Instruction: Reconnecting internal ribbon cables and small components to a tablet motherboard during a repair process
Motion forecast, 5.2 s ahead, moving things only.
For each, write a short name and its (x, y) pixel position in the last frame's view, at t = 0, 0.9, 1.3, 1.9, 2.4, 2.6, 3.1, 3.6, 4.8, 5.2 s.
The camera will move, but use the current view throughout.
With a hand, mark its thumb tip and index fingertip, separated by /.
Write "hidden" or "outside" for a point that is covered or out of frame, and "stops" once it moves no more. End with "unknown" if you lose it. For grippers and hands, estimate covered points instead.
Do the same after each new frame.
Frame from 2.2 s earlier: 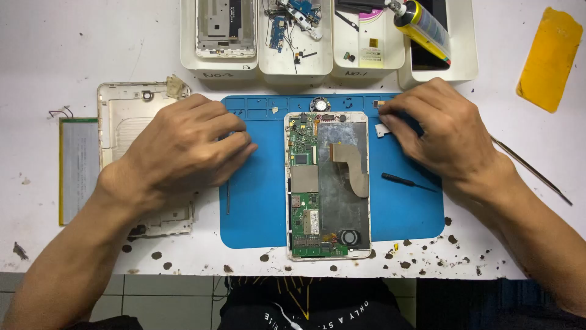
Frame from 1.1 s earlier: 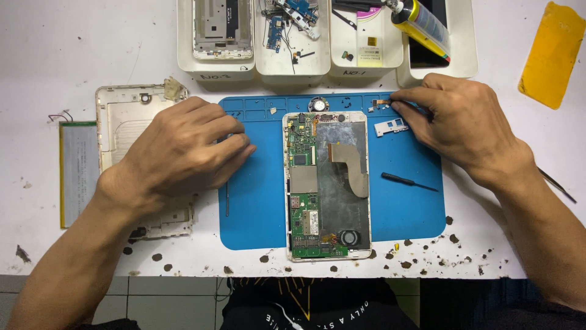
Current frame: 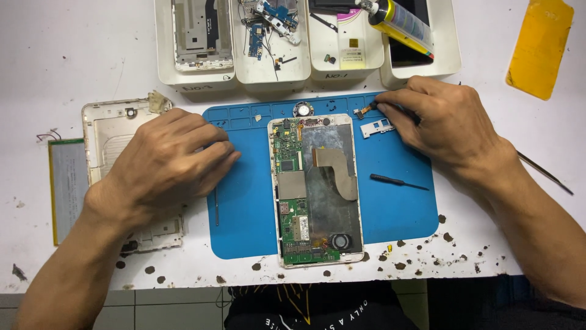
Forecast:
wide grey ribbon cable: (340, 169) (335, 170) (357, 181) (378, 187) (345, 167) stops
left hand: (237, 153)/(223, 155) (232, 147)/(226, 142) (232, 148)/(226, 144) (169, 97)/(158, 100) (37, 40)/(38, 65) (48, 45)/(50, 68) (64, 51)/(62, 75) (103, 59)/(92, 82) (135, 70)/(123, 84) (133, 69)/(121, 87)
right hand: (380, 108)/(380, 94) (341, 189)/(331, 146) (360, 180)/(364, 177) (386, 188)/(382, 180) (430, 162)/(377, 156) (416, 163)/(413, 171) (396, 172)/(428, 162) (388, 172)/(417, 167) unknown

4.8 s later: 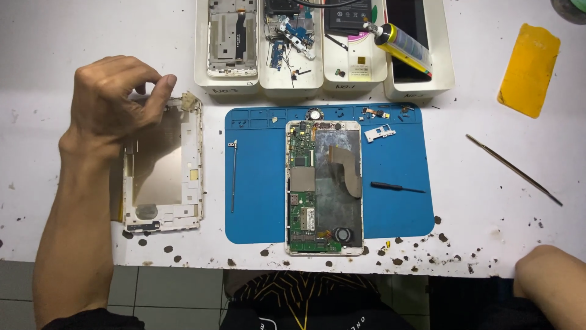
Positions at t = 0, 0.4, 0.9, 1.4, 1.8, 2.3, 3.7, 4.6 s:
small black screwdriver: (394, 187) (394, 187) (394, 187) (394, 187) (394, 187) hidden (395, 187) (416, 147)
wide grey ribbon cable: (348, 166) (348, 166) (348, 166) (348, 166) (348, 166) (371, 177) (348, 176) (348, 176)
opened tablet with green motherboard: (324, 187) (324, 187) (324, 187) (324, 187) (324, 187) (325, 187) (324, 204) (324, 200)
left hand: (172, 75)/(160, 86) (170, 73)/(158, 88) (168, 76)/(155, 90) (196, 93)/(186, 80) (269, 142)/(293, 133) (263, 145)/(296, 135) (311, 290)/(299, 215) (305, 272)/(307, 227)

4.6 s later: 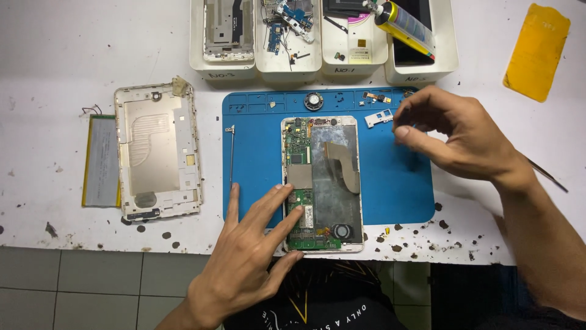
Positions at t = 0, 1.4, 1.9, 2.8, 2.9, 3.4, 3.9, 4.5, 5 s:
small black screwdriver: (417, 126) (340, 120) (338, 124) (333, 123) (333, 123) (337, 121) (339, 119) (339, 117) (339, 112)
left hand: (302, 255)/(304, 209) (294, 121)/(308, 105) (293, 123)/(310, 105) stops
right hand: (399, 137)/(396, 119) (332, 119)/(328, 114) (327, 127)/(332, 118) (325, 129)/(338, 126) (323, 129)/(337, 124) (327, 124)/(344, 122) (329, 119)/(342, 120) (330, 117)/(342, 116) (335, 113)/(351, 113)

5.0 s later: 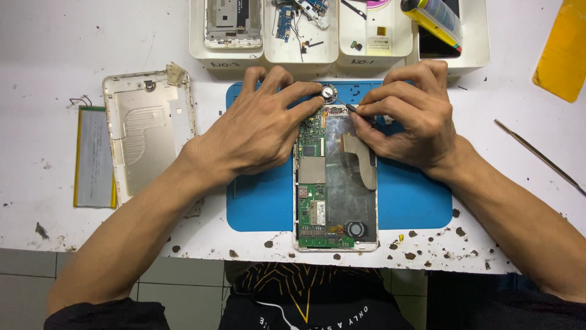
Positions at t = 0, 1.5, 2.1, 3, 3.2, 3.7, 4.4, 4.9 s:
small black screwdriver: (355, 111) (355, 107) (383, 75) (301, 62) (303, 65) (299, 76) (344, 103) (334, 105)
left hand: (300, 119)/(321, 100) (298, 119)/(321, 99) (290, 105)/(317, 84) (197, 83)/(217, 76) (198, 82)/(216, 79) (203, 81)/(216, 79) (228, 106)/(240, 104) (230, 110)/(238, 117)
right hand: (350, 110)/(368, 111) (353, 110)/(370, 111) (391, 81)/(396, 67) (303, 65)/(305, 50) (303, 68)/(307, 52) (300, 78)/(302, 60) (354, 105)/(363, 89) (344, 105)/(350, 91)

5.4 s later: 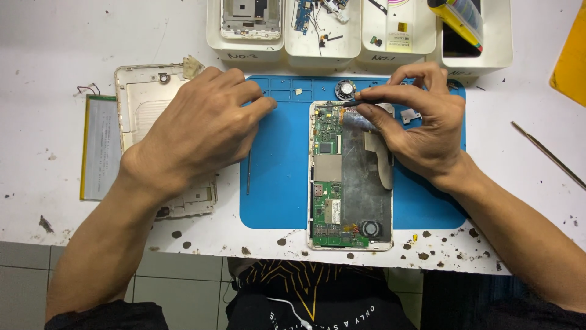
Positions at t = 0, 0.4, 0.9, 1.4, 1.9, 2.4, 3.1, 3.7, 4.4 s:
small black screwdriver: (350, 104) (349, 103) (349, 104) (349, 105) (346, 106) (333, 101) (331, 100) stops
left hand: (252, 106)/(258, 109) (248, 105)/(257, 111) (251, 106)/(260, 110) (281, 129)/(313, 110) (288, 130)/(316, 110) (285, 127)/(316, 108) (288, 127)/(316, 108) (285, 126)/(316, 108) (283, 124)/(310, 111)
right hand: (361, 104)/(368, 91) (360, 104)/(367, 92) (360, 106)/(367, 93) (359, 105)/(366, 95) (354, 111)/(358, 92) (339, 86)/(333, 84) (339, 77)/(335, 81) (342, 71)/(337, 73) (331, 89)/(326, 86)

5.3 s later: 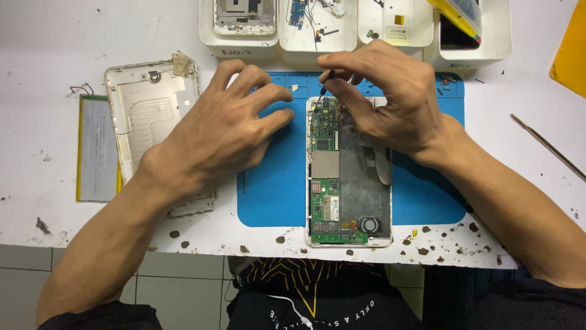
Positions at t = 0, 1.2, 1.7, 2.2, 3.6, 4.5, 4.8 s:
left hand: (272, 121)/(282, 113) outside/(42, 23) outside outside/(71, 3) outside/(70, 3) stops
right hand: (326, 79)/(324, 63) (321, 87)/(328, 77) (326, 83)/(321, 74) (325, 81)/(317, 73) (327, 82)/(326, 78) (325, 83)/(339, 74) (327, 92)/(324, 83)

